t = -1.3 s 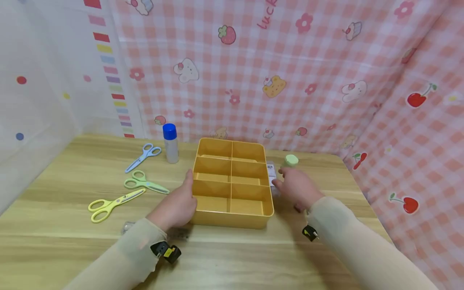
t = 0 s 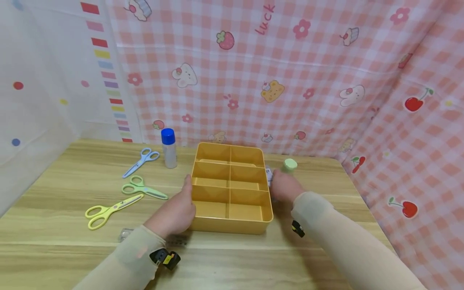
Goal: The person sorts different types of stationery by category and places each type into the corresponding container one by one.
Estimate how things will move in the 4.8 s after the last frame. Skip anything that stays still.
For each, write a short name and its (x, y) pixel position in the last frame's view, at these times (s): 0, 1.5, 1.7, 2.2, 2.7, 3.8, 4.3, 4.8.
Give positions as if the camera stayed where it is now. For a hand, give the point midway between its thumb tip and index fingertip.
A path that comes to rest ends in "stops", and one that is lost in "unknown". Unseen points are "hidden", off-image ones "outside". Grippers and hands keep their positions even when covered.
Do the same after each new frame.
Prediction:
clear plastic case with white label: (269, 176) (279, 138) (276, 137) (265, 138) (261, 143) (257, 155) (256, 158) (256, 159)
right hand: (270, 180) (272, 145) (269, 140) (263, 130) (258, 137) (255, 153) (255, 156) (257, 157)

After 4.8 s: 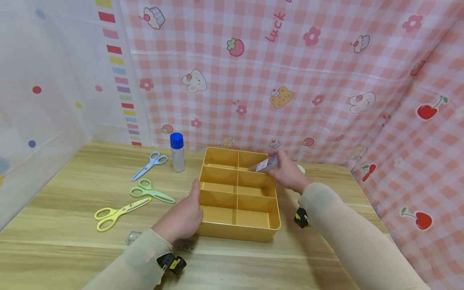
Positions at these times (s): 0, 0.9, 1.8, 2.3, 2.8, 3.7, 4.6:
right hand: (265, 162) (263, 162) (263, 159) (266, 159) (279, 149) (285, 164) (286, 170)

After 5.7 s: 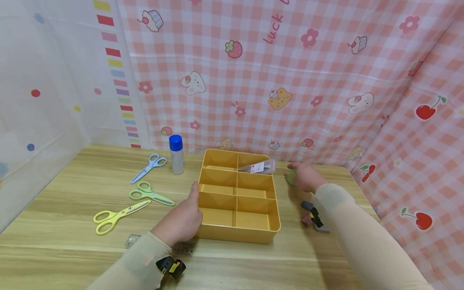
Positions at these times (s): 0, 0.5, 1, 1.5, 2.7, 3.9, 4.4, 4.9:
small light green bottle: (292, 176) (292, 174) (292, 170) (292, 166) (284, 157) (264, 174) (260, 178) (258, 182)
right hand: (289, 171) (289, 168) (289, 165) (289, 160) (280, 152) (262, 169) (258, 173) (256, 179)

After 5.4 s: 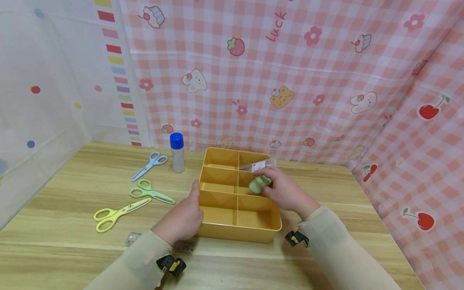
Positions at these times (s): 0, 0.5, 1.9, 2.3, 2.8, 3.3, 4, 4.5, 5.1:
right hand: (255, 180) (254, 181) (252, 185) (251, 186) (250, 186) (251, 186) (251, 187) (251, 189) (257, 179)

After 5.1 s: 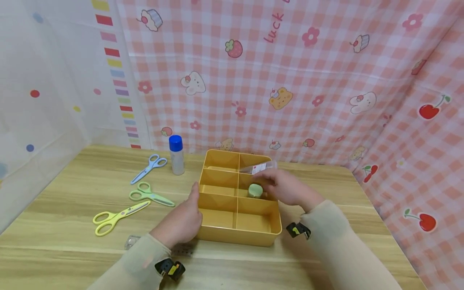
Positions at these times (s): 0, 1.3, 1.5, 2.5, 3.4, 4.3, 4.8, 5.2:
right hand: (256, 181) (306, 192) (305, 194) (305, 201) (301, 209) (301, 210) (302, 207) (300, 199)

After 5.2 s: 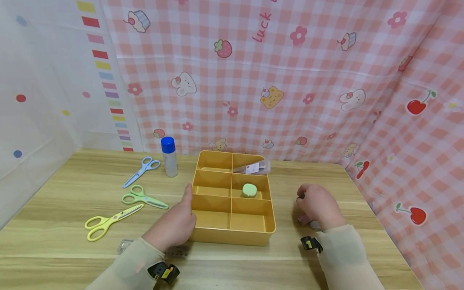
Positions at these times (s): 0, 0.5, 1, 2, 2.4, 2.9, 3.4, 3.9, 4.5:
dark blue-gray eraser: (300, 197) (292, 192) (275, 192) (253, 208) (248, 213) (247, 215) (245, 217) stops
right hand: (293, 198) (282, 193) (266, 194) (246, 207) (242, 211) (240, 215) (239, 218) (238, 219) (238, 222)

